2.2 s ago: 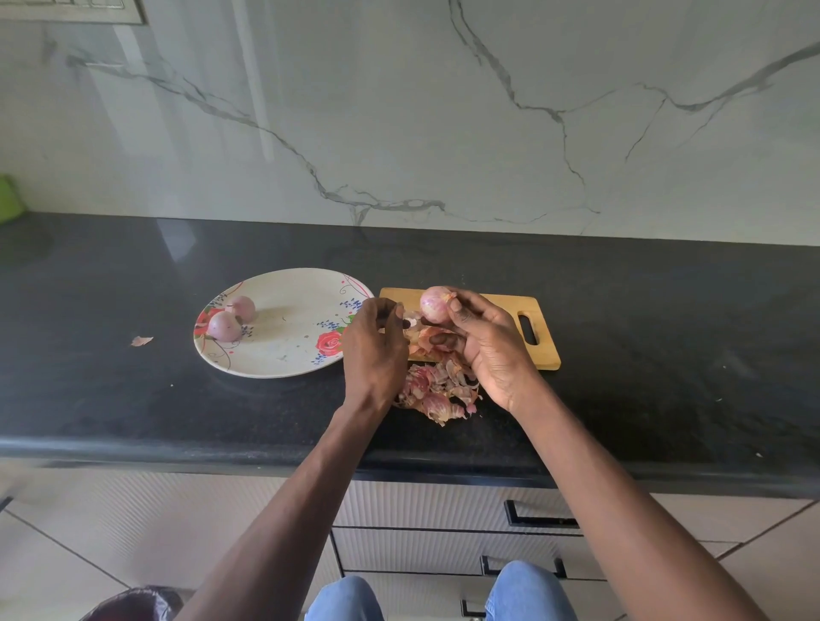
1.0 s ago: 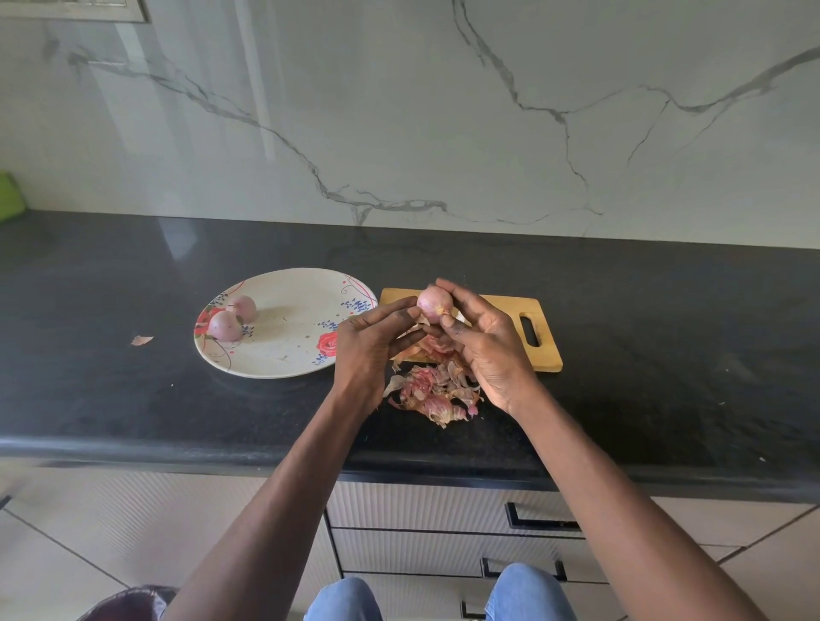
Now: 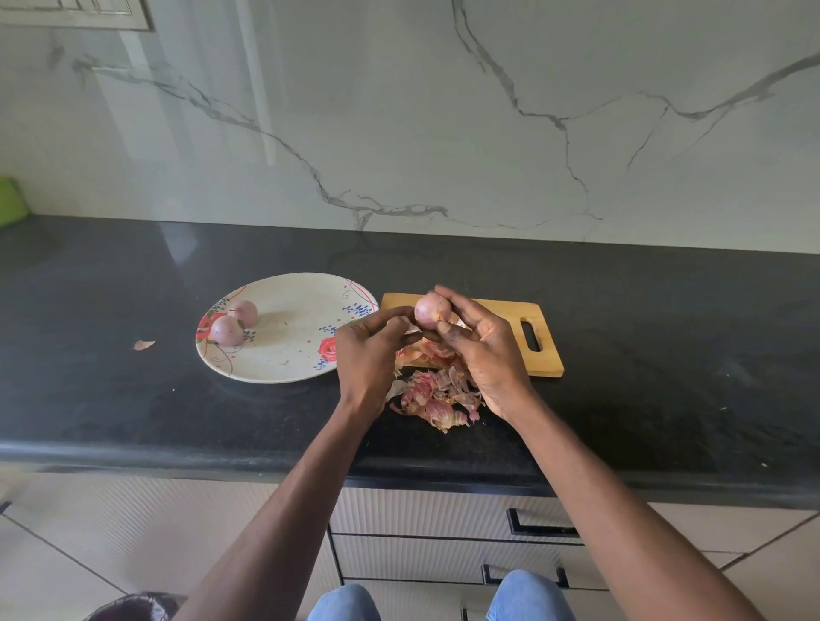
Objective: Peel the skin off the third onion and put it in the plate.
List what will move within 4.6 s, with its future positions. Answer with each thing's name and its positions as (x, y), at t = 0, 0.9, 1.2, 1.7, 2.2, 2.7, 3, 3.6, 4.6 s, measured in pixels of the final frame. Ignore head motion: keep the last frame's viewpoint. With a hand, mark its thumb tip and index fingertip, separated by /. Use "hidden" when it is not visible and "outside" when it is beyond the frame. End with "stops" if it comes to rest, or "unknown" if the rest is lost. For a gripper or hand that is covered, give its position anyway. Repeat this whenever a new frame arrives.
partly peeled pink onion: (432, 310) (434, 319) (438, 317) (441, 312) (447, 320) (447, 319) (445, 319) (441, 315) (436, 316)
left hand: (406, 322)/(421, 311) (414, 327)/(419, 326) (413, 324)/(419, 326) (393, 330)/(402, 322) (425, 321)/(426, 308) (429, 327)/(432, 313) (426, 325)/(428, 316) (422, 320)/(422, 306) (424, 321)/(421, 309)
right hand: (435, 325)/(435, 289) (423, 337)/(431, 301) (433, 322)/(435, 298) (450, 315)/(447, 300) (465, 306)/(440, 308) (456, 307)/(442, 306) (455, 308)/(443, 304) (442, 323)/(443, 298) (432, 327)/(442, 299)

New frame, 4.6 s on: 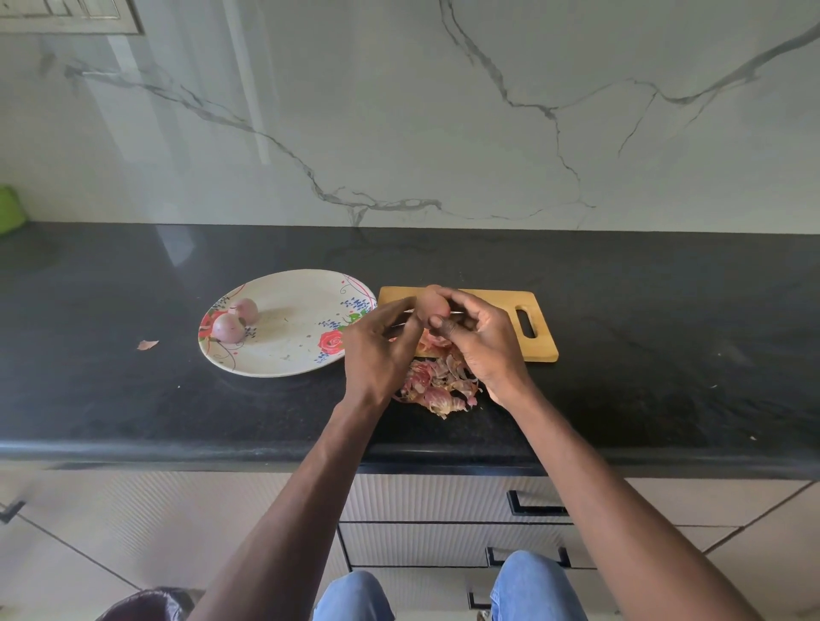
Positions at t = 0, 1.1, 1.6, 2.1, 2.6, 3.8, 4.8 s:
partly peeled pink onion: (432, 306) (451, 322) stops
left hand: (420, 311)/(417, 300) (419, 327)/(422, 320) (432, 327)/(431, 307) (431, 332)/(436, 318) (432, 331)/(435, 320) stops
right hand: (428, 317)/(437, 290) (451, 328)/(457, 306) (455, 327)/(457, 301) (447, 331)/(456, 300) stops

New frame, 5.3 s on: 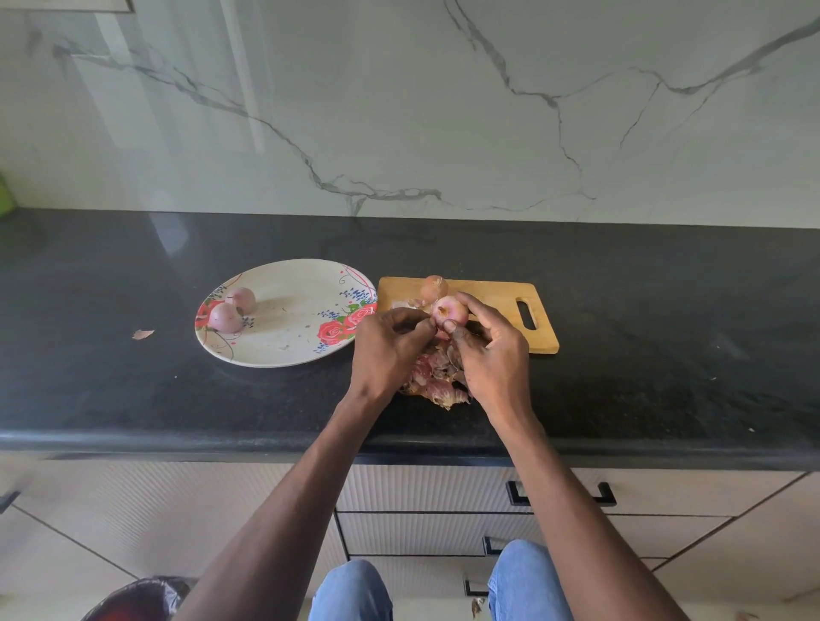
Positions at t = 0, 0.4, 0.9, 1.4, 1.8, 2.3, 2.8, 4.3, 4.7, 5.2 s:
left hand: (427, 321)/(437, 324) (425, 320)/(434, 321) (416, 313)/(418, 299) (436, 320)/(437, 303) (427, 319)/(442, 303) (428, 319)/(440, 303) (434, 318)/(442, 302) (428, 316)/(437, 306) stops
right hand: (445, 325)/(456, 290) (457, 316)/(464, 291) (475, 311)/(459, 308) (460, 313)/(460, 301) (460, 314)/(459, 303) (460, 312)/(459, 299) (460, 311)/(461, 297) (460, 312)/(463, 295) (455, 317)/(463, 294) (450, 320)/(461, 300)

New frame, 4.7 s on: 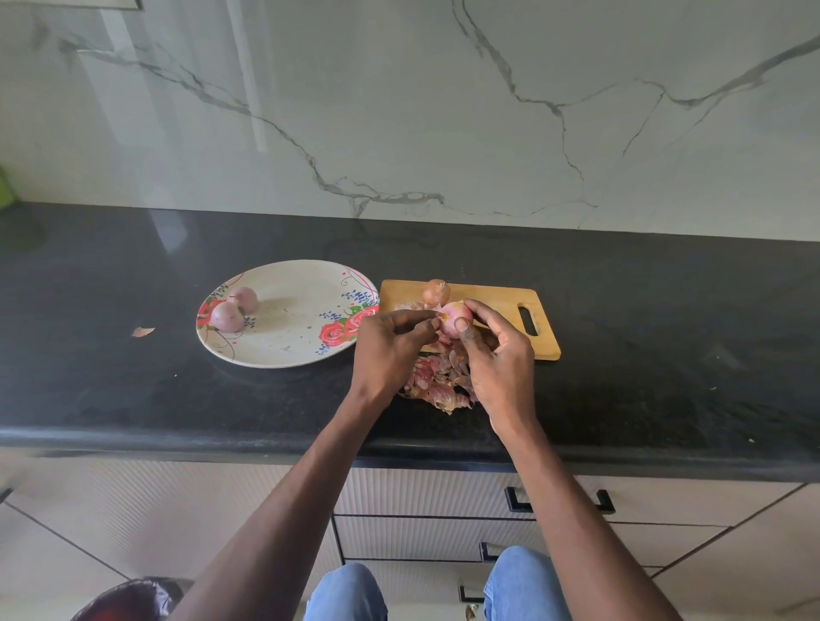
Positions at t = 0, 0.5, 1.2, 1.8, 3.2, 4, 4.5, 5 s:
left hand: (431, 323)/(435, 315) (426, 321)/(439, 315) (425, 320)/(429, 305) (436, 327)/(440, 320) (442, 324)/(449, 321) (432, 325)/(443, 330) (411, 322)/(422, 338) (429, 323)/(435, 311)
right hand: (458, 322)/(466, 299) (453, 325)/(465, 305) (455, 322)/(463, 305) (448, 332)/(465, 308) (451, 327)/(467, 306) (451, 327)/(464, 305) (487, 315)/(469, 312) (466, 329)/(470, 309)

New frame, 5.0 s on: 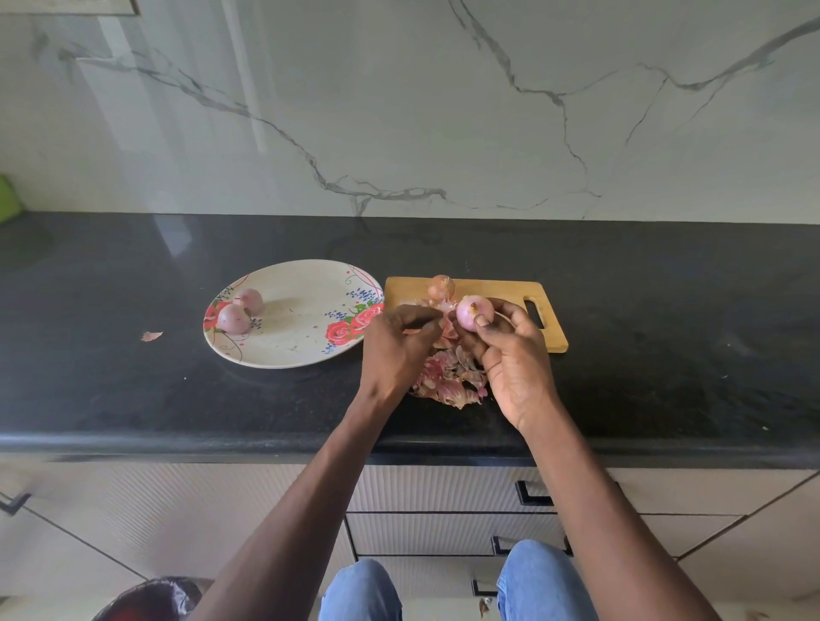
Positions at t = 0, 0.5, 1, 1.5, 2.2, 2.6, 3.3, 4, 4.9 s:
left hand: (435, 319)/(441, 307) (450, 320)/(453, 315) (439, 324)/(448, 326) (437, 318)/(446, 318) (442, 319)/(450, 319) (445, 318)/(450, 320) (435, 316)/(447, 316) (421, 316)/(424, 300) (448, 325)/(450, 321)
right hand: (472, 324)/(475, 304) (462, 322)/(479, 298) (454, 328)/(468, 304) (462, 322)/(471, 304) (461, 322)/(472, 303) (462, 322)/(475, 302) (485, 309)/(474, 306) (477, 318)/(469, 301) (467, 318)/(465, 299)

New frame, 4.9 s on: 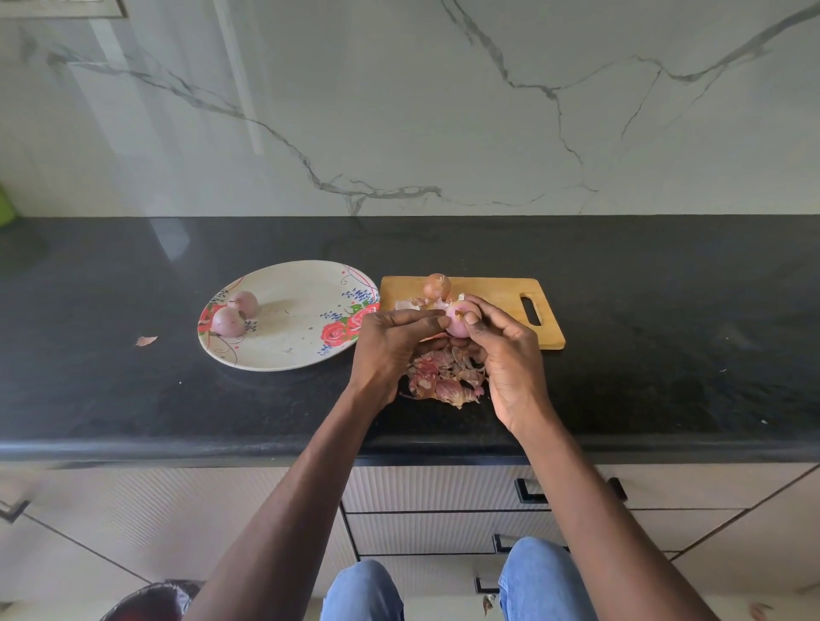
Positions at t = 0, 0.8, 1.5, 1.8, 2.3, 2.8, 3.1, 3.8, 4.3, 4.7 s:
left hand: (442, 324)/(445, 320) (437, 326)/(444, 323) (434, 318)/(442, 318) (443, 322)/(454, 312) (438, 322)/(448, 315) (439, 320)/(446, 319) (431, 316)/(439, 316) (431, 315)/(434, 302) (442, 320)/(448, 315) (438, 321)/(446, 316)

